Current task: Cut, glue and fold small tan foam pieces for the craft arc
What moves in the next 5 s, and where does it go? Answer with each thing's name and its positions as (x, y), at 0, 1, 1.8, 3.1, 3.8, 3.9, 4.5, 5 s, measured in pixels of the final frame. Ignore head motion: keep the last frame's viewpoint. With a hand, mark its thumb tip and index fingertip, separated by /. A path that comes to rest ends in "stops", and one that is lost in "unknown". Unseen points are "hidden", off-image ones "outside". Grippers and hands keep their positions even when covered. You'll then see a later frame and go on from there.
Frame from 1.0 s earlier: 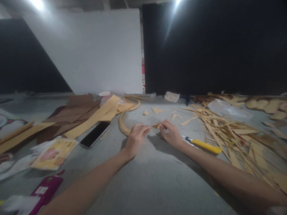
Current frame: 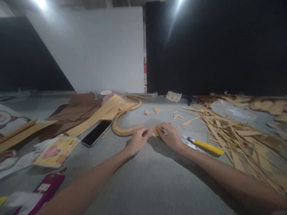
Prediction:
left hand: (152, 130)/(150, 136) (145, 129)/(146, 124) (149, 128)/(148, 135) (155, 133)/(150, 138) (154, 132)/(148, 139) (154, 132)/(147, 139) (155, 133)/(150, 139) (153, 132)/(150, 139)
right hand: (158, 128)/(157, 130) (158, 129)/(157, 132) (157, 132)/(155, 134) (155, 133)/(155, 128) (155, 131)/(155, 129) (155, 131)/(155, 129) (155, 131)/(155, 130) (153, 133)/(155, 136)

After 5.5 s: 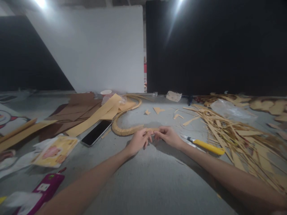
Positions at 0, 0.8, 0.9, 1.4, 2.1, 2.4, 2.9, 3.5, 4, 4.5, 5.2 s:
left hand: (152, 130)/(150, 137) (152, 131)/(150, 139) (151, 130)/(150, 139) (153, 142)/(156, 136) (154, 142)/(157, 137) (153, 142)/(157, 136) (153, 141)/(157, 135) (150, 141)/(157, 136) stops
right hand: (153, 132)/(156, 138) (156, 129)/(160, 137) (157, 129)/(161, 137) (157, 131)/(158, 134) (158, 131)/(155, 132) (158, 130)/(157, 132) (159, 135)/(155, 137) (160, 135)/(155, 136) (157, 132)/(156, 134) (158, 129)/(157, 131) (159, 134)/(156, 137)

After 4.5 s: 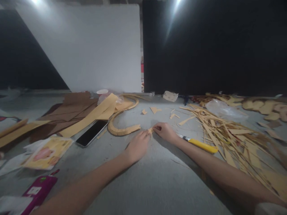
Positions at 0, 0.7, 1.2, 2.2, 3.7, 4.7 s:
right hand: (155, 129)/(154, 130) (155, 134)/(152, 137) (155, 134)/(155, 139) (159, 136)/(157, 138) (157, 130)/(155, 126) (155, 136)/(154, 138)

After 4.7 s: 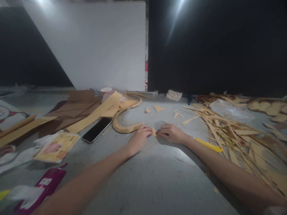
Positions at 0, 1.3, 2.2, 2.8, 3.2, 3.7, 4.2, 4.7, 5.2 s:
left hand: (145, 136)/(155, 136) (145, 136)/(155, 132) (150, 138)/(158, 135) (146, 137)/(156, 133) (152, 133)/(153, 135) (149, 133)/(156, 133) (150, 138)/(156, 138) (149, 139)/(157, 137) (148, 138)/(157, 136)

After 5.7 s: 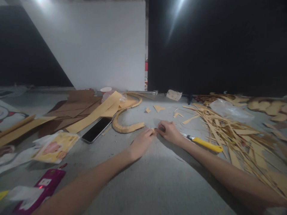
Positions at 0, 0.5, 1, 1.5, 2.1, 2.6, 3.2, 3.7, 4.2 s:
left hand: (151, 138)/(158, 137) (150, 139)/(158, 137) (149, 139)/(158, 134) (149, 138)/(159, 135) (150, 138)/(158, 137) (151, 138)/(159, 136) (150, 138)/(159, 136) (145, 138)/(155, 134) (154, 129)/(153, 134)
right hand: (157, 128)/(158, 129) (160, 132)/(166, 139) (156, 135)/(163, 142) (159, 125)/(161, 130) (158, 129)/(158, 131) (158, 133)/(160, 137) (160, 135)/(162, 139) (158, 134)/(160, 136) (156, 128)/(158, 134)

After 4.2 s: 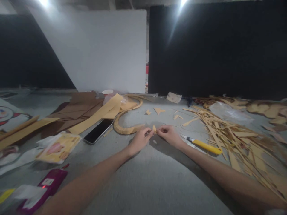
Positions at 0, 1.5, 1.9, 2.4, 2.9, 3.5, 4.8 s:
right hand: (156, 130)/(158, 135) (157, 129)/(155, 131) (156, 130)/(154, 133) (156, 130)/(152, 131) (159, 128)/(155, 130) (155, 130)/(155, 135) (155, 129)/(156, 135)

